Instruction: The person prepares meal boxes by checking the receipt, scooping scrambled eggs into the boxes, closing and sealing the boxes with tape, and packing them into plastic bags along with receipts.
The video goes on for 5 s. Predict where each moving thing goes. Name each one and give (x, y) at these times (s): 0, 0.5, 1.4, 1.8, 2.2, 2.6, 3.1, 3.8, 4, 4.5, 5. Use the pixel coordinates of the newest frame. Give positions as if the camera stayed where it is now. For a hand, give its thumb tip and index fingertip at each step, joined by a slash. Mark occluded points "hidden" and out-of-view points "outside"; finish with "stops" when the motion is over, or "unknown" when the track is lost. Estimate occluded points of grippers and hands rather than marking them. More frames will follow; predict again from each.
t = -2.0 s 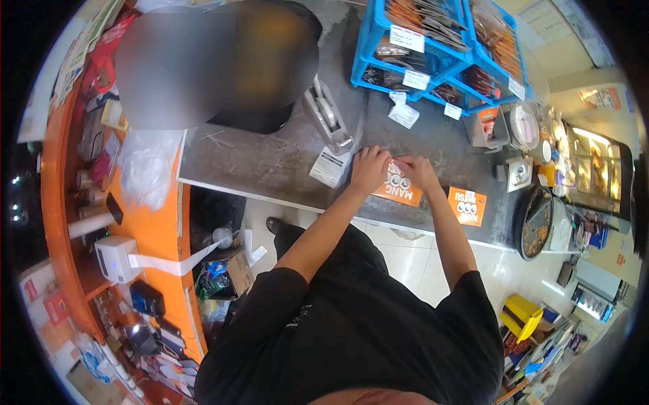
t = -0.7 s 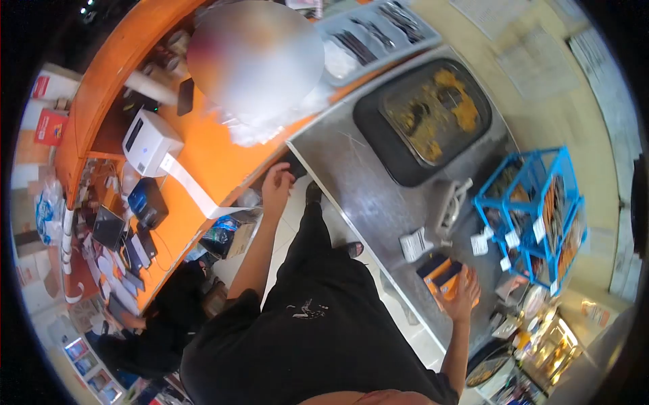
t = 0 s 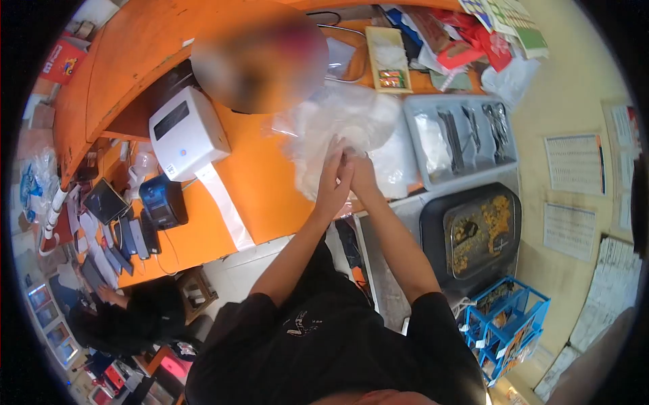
clear plastic bag: (340, 137) (330, 136) (341, 137) (350, 147) (346, 149) (353, 162) (420, 269) (407, 348) (402, 354) (412, 367) (422, 353)
left hand: (352, 167)/(342, 141) (303, 154)/(302, 136) (346, 137)/(357, 131) (343, 135)/(363, 130) (364, 153)/(369, 148) (343, 138)/(354, 128) (354, 185)/(353, 162) (408, 345)/(409, 343) (402, 348)/(400, 346) (410, 365)/(410, 363) (419, 347)/(423, 344)
right hand: (339, 162)/(339, 165) (314, 169)/(317, 159) (345, 135)/(350, 132) (358, 166)/(363, 161) (367, 154)/(372, 154) (351, 224)/(350, 218) (467, 308)/(473, 312) (412, 353)/(418, 347) (414, 358)/(415, 353) (420, 370)/(419, 371) (438, 362)/(438, 362)

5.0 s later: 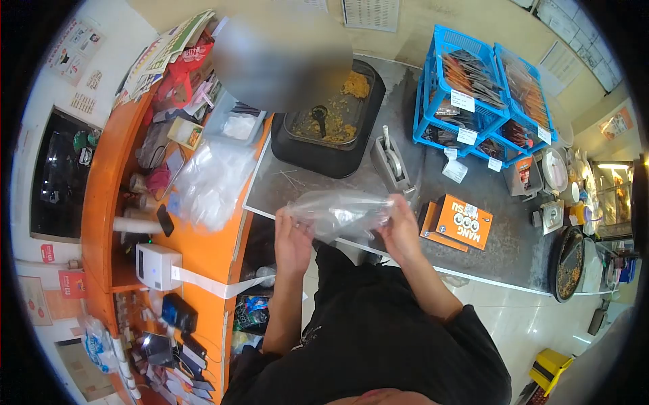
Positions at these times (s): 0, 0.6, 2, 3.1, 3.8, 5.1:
clear plastic bag: (338, 215) (345, 212) (331, 152) (273, 211) (209, 204) (211, 196)
thin clear plastic glove: hidden hidden hidden hidden (244, 132) (219, 213)
left hand: (285, 211)/(292, 206) (283, 226)/(292, 220) (256, 146)/(290, 111) (244, 247)/(243, 242) (189, 222)/(196, 238) (168, 199)/(168, 194)
right hand: (390, 201)/(388, 201) (384, 180)/(380, 183) (374, 262)/(371, 260) (268, 242)/(255, 218) (233, 135)/(237, 135) (228, 212)/(226, 209)

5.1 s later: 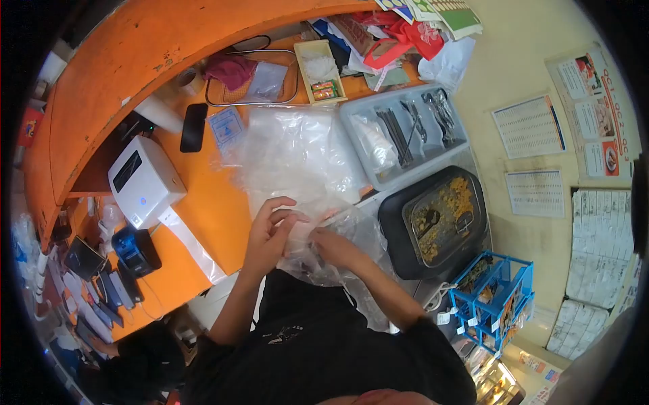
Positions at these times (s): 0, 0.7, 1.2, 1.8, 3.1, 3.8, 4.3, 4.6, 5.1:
clear plastic bag: (340, 253) (336, 244) (345, 240) (342, 246) (345, 244) (344, 242) (343, 242) stops
thin clear plastic glove: hidden (367, 127) (374, 132) (379, 134) (411, 141) (389, 146) (407, 126) (432, 120) (462, 126)
left hand: (292, 219)/(293, 205) (297, 227)/(298, 214) (305, 225)/(307, 212) (301, 228)/(303, 218) (316, 227)/(319, 216) stops
right hand: (317, 251)/(315, 242) (369, 133)/(374, 129) (389, 128)/(388, 125) (395, 131)/(396, 125) (411, 122)/(424, 133) (403, 155)/(404, 151) (432, 119)/(433, 118) (474, 97)/(469, 97) (500, 87)/(497, 80)

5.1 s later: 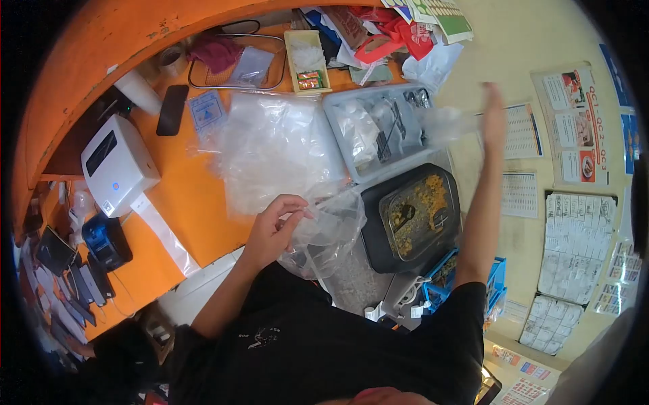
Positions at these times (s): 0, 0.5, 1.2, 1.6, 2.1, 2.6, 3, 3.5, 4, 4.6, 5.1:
small orange meal box: hidden (403, 342) (403, 342) (403, 342) (415, 341) (371, 302) (377, 303) stops
clear plastic bag: (324, 231) (323, 231) (307, 214) (367, 271) (372, 307) (356, 280) (367, 300) stops
thin clear plastic glove: (448, 125) (435, 160) hidden hidden hidden hidden hidden hidden hidden hidden hidden
left hand: (300, 215)/(303, 206) (306, 203)/(309, 194) (309, 225)/(310, 219) (397, 309)/(403, 306) (402, 290)/(405, 284) (388, 283)/(392, 276) (395, 292)/(398, 286) (412, 351)/(419, 342) (368, 327)/(379, 314) (362, 324)/(376, 316) (362, 325)/(376, 317)
right hand: (490, 92)/(486, 85) (463, 117)/(465, 121) (329, 258)/(319, 244) (405, 339)/(423, 328) (405, 353)/(430, 341) (368, 322)/(399, 298) (372, 323)/(391, 309) (364, 325)/(366, 325) (371, 326)/(367, 327) (365, 332)/(371, 323) (368, 333)/(376, 325)

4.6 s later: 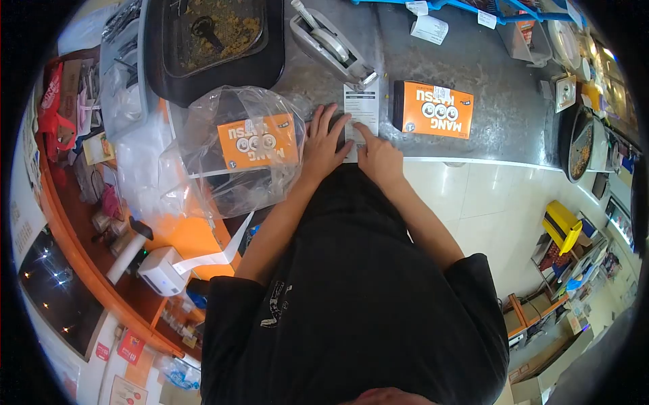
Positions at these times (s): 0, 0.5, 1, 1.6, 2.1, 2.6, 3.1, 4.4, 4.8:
large orange meal box: (435, 109) (435, 109) (435, 109) (435, 109) (425, 100) (399, 139) (203, 173) (193, 177) (193, 177)
clear plastic bag: (244, 152) (244, 152) (244, 152) (244, 152) (244, 152) (245, 162) (234, 170) (200, 172) (181, 190)
right hand: (366, 148)/(361, 127) (373, 143)/(372, 120) (364, 152)/(360, 134) (441, 139)/(450, 95) (438, 129)/(449, 82) (393, 191)/(434, 123) (221, 214)/(206, 142) (249, 228)/(255, 220) (172, 242)/(160, 237)

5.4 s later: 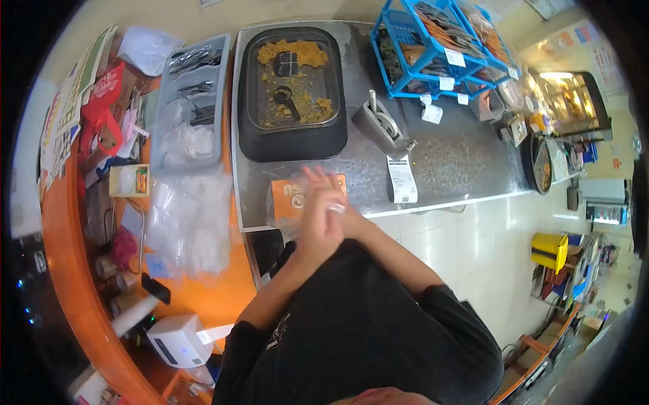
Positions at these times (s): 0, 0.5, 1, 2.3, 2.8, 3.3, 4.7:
large orange meal box: (304, 198) (304, 198) (304, 198) (345, 196) (363, 204) (353, 207) (345, 208)
clear plastic bag: (302, 202) (308, 204) (316, 193) (327, 198) (352, 209) (354, 215) (353, 208)
left hand: (329, 210)/(338, 203) (282, 221)/(266, 182) (328, 225)/(307, 187) (310, 167)/(320, 181) (341, 211)/(341, 195) (347, 217)/(349, 209) (341, 214)/(347, 198)
right hand: (304, 221)/(303, 182) (299, 222)/(291, 204) (305, 211)/(300, 191) (380, 226)/(371, 191) (382, 197)/(358, 208) (383, 207)/(380, 207) (308, 163)/(304, 161)

